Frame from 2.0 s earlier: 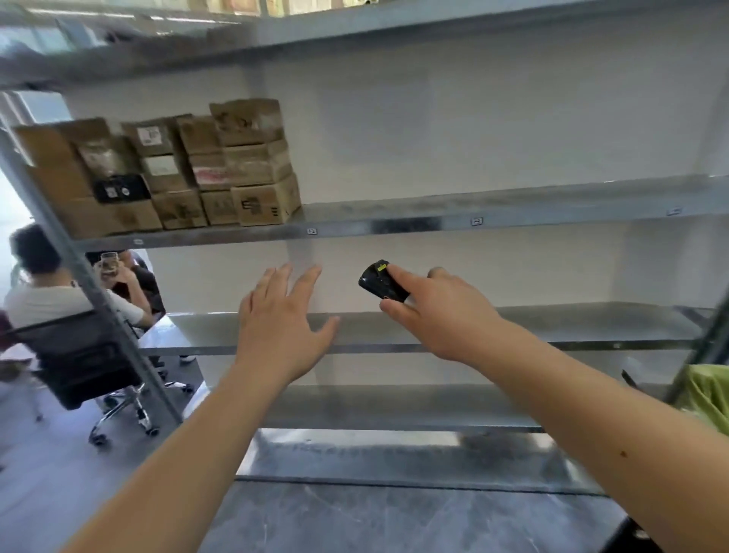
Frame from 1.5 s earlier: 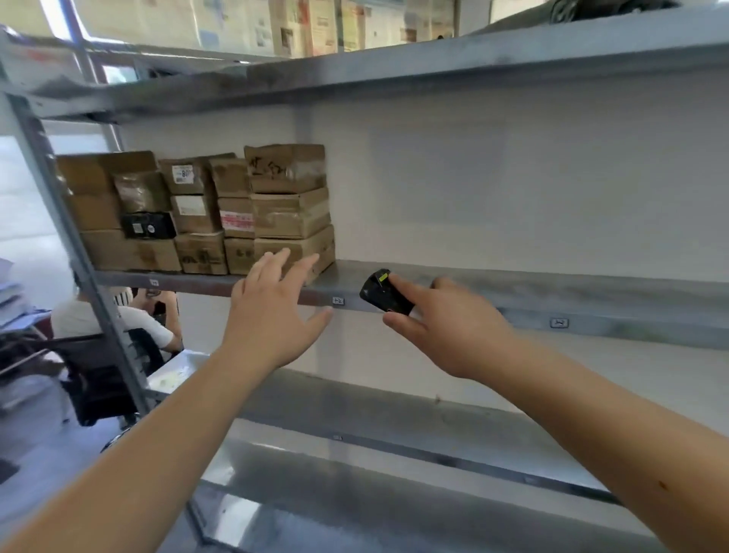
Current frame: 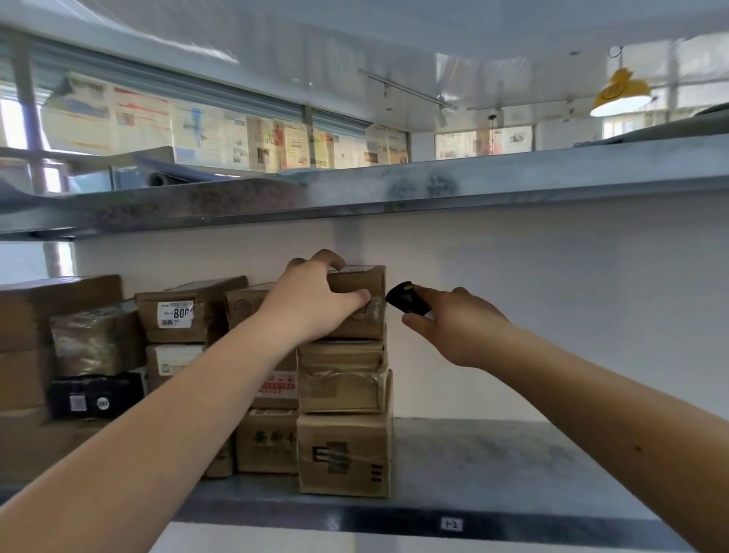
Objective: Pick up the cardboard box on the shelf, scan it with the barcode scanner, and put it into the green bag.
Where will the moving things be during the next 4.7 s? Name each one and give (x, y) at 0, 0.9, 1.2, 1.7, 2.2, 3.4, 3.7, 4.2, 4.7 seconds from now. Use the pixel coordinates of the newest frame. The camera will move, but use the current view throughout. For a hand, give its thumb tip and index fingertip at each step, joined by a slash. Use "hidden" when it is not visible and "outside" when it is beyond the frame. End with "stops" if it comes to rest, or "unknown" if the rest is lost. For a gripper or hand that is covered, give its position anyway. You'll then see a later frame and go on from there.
black barcode scanner: (408, 300) (632, 380) (724, 454) outside outside outside outside outside hidden
cardboard box with purple-stamped label: (351, 302) (580, 389) (660, 468) (664, 450) (681, 428) (691, 434) outside outside hidden
left hand: (368, 289)/(345, 262) (571, 378)/(548, 349) (622, 427)/(597, 415) (716, 482)/(581, 375) (704, 498)/(625, 361) (710, 505)/(649, 380) outside/(692, 396) outside unknown
right hand: (406, 311)/(413, 289) (643, 396)/(622, 361) outside/(713, 445) outside outside outside outside outside unknown

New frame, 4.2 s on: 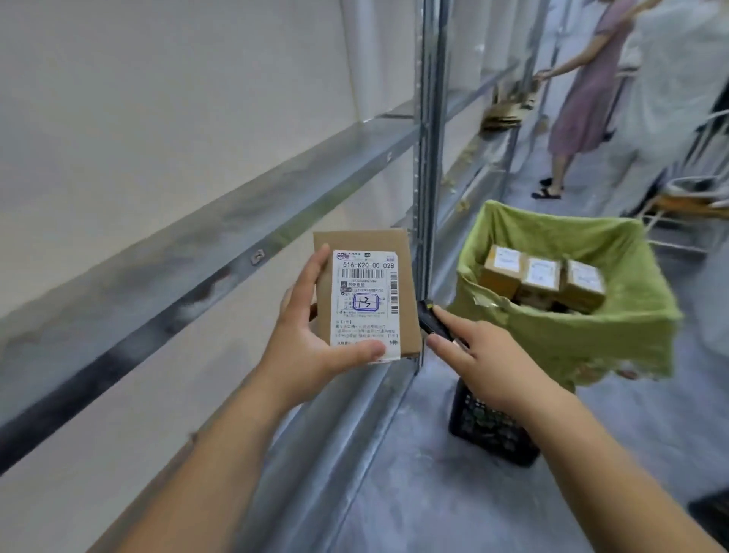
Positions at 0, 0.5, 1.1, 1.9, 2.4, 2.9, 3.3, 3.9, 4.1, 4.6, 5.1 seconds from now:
black barcode scanner: (432, 320) (607, 349) (678, 312) (655, 264) (644, 270) (642, 272) (633, 279) (594, 286) (576, 313) (552, 473) outside
cardboard box with purple-stamped label: (364, 295) (562, 306) (616, 269) (591, 302) (585, 311) (587, 308) (592, 309) (592, 309) (592, 309) (592, 309) hidden
left hand: (382, 356)/(328, 247) (574, 351)/(531, 265) (631, 292)/(584, 239) (602, 311)/(578, 283) (597, 324)/(583, 284) (596, 319)/(579, 278) (595, 296)/(562, 273) (584, 313)/(540, 288) (584, 334)/(530, 314) outside/(497, 541) outside
right hand: (430, 335)/(431, 303) (602, 359)/(615, 332) (678, 318)/(687, 304) (650, 264)/(667, 264) (641, 269)/(657, 270) (639, 271)/(652, 271) (636, 282)/(635, 274) (608, 293)/(582, 276) (592, 322)/(560, 299) (583, 498)/(522, 439) outside

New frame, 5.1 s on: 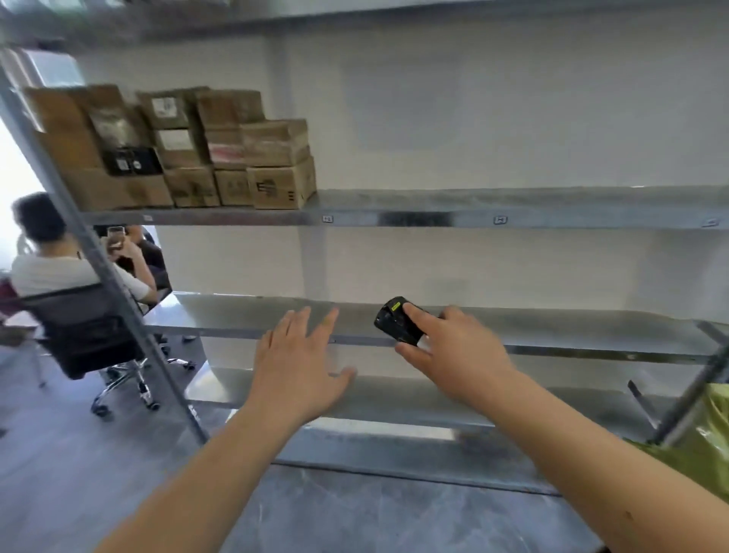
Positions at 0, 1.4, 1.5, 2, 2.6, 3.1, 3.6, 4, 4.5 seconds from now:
black barcode scanner: (398, 320) (315, 132) (318, 134) (322, 134) (383, 134) (436, 159) (445, 177) (431, 193) (421, 192)
cardboard box marked 100291: (275, 143) (282, 143) (285, 144) (287, 147) (348, 126) (398, 153) (407, 159) (403, 162) (401, 161)
left hand: (357, 360)/(331, 298) (283, 137)/(268, 112) (285, 130)/(273, 111) (281, 116)/(281, 110) (343, 119)/(324, 73) (406, 159)/(382, 110) (417, 177)/(405, 121) (407, 180)/(398, 127) (403, 185)/(394, 128)
right hand: (398, 340)/(405, 297) (314, 137)/(317, 127) (316, 138)/(320, 130) (317, 140)/(322, 129) (377, 138)/(380, 128) (429, 164)/(433, 162) (445, 181)/(445, 178) (430, 194)/(433, 199) (417, 194)/(424, 198)

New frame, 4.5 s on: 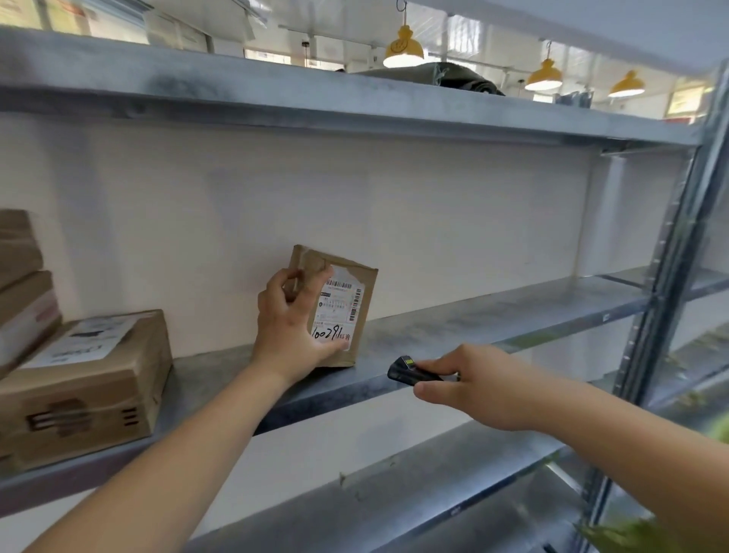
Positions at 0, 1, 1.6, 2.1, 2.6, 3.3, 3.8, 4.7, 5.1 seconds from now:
black barcode scanner: (410, 372) (572, 402) outside outside outside outside outside outside outside
cardboard box marked 100291: (331, 307) (486, 352) outside outside outside outside outside outside outside
left hand: (348, 345)/(326, 268) (509, 398)/(473, 285) outside outside outside outside outside outside outside
right hand: (416, 382)/(409, 374) (568, 417)/(570, 396) outside outside outside outside outside outside outside

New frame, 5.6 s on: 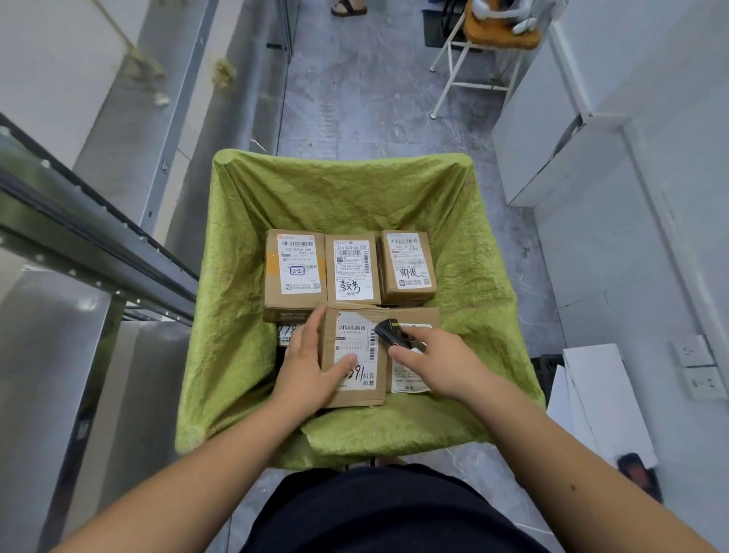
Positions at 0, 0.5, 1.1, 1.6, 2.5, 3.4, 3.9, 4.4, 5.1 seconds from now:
black barcode scanner: (393, 334) (403, 332) (402, 340) (402, 348) (398, 336) (394, 333) (392, 339) (382, 336) (364, 399)
cardboard box marked 100291: (353, 356) (353, 355) (357, 357) (357, 358) (358, 355) (356, 351) (354, 348) (355, 346) (351, 331)
left hand: (356, 356)/(327, 305) (335, 295)/(343, 311) (338, 310)/(348, 311) (327, 308)/(341, 308) (349, 301)/(334, 314) (340, 297)/(326, 328) (335, 330)/(315, 315) (336, 346)/(322, 312) (305, 466)/(248, 436)
right hand: (390, 344)/(399, 325) (399, 343)/(405, 330) (398, 350)/(411, 330) (399, 358)/(412, 338) (397, 346)/(409, 328) (391, 343)/(405, 326) (389, 354)/(400, 320) (381, 352)/(387, 320) (381, 424)/(365, 370)

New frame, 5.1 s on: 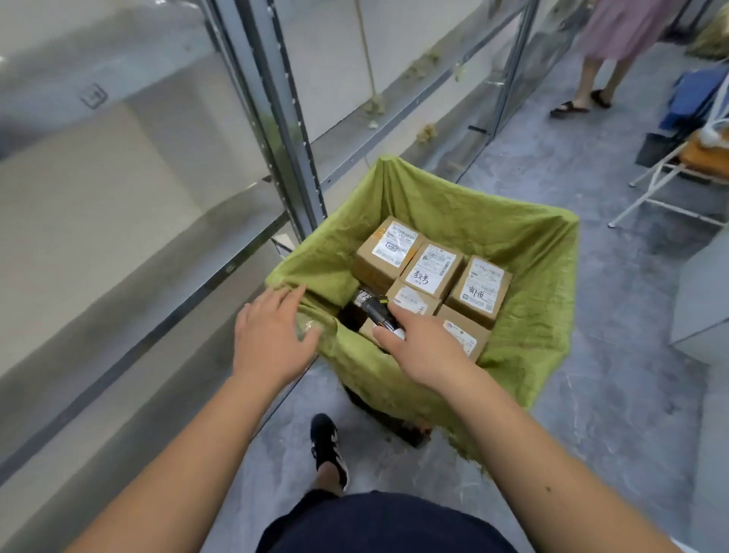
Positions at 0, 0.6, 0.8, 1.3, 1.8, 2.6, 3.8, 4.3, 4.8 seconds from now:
black barcode scanner: (375, 310) (47, 470) outside hidden hidden hidden hidden hidden hidden
left hand: (317, 324)/(299, 287) outside outside unknown
right hand: (375, 324)/(388, 300) (45, 500)/(52, 429) outside unknown

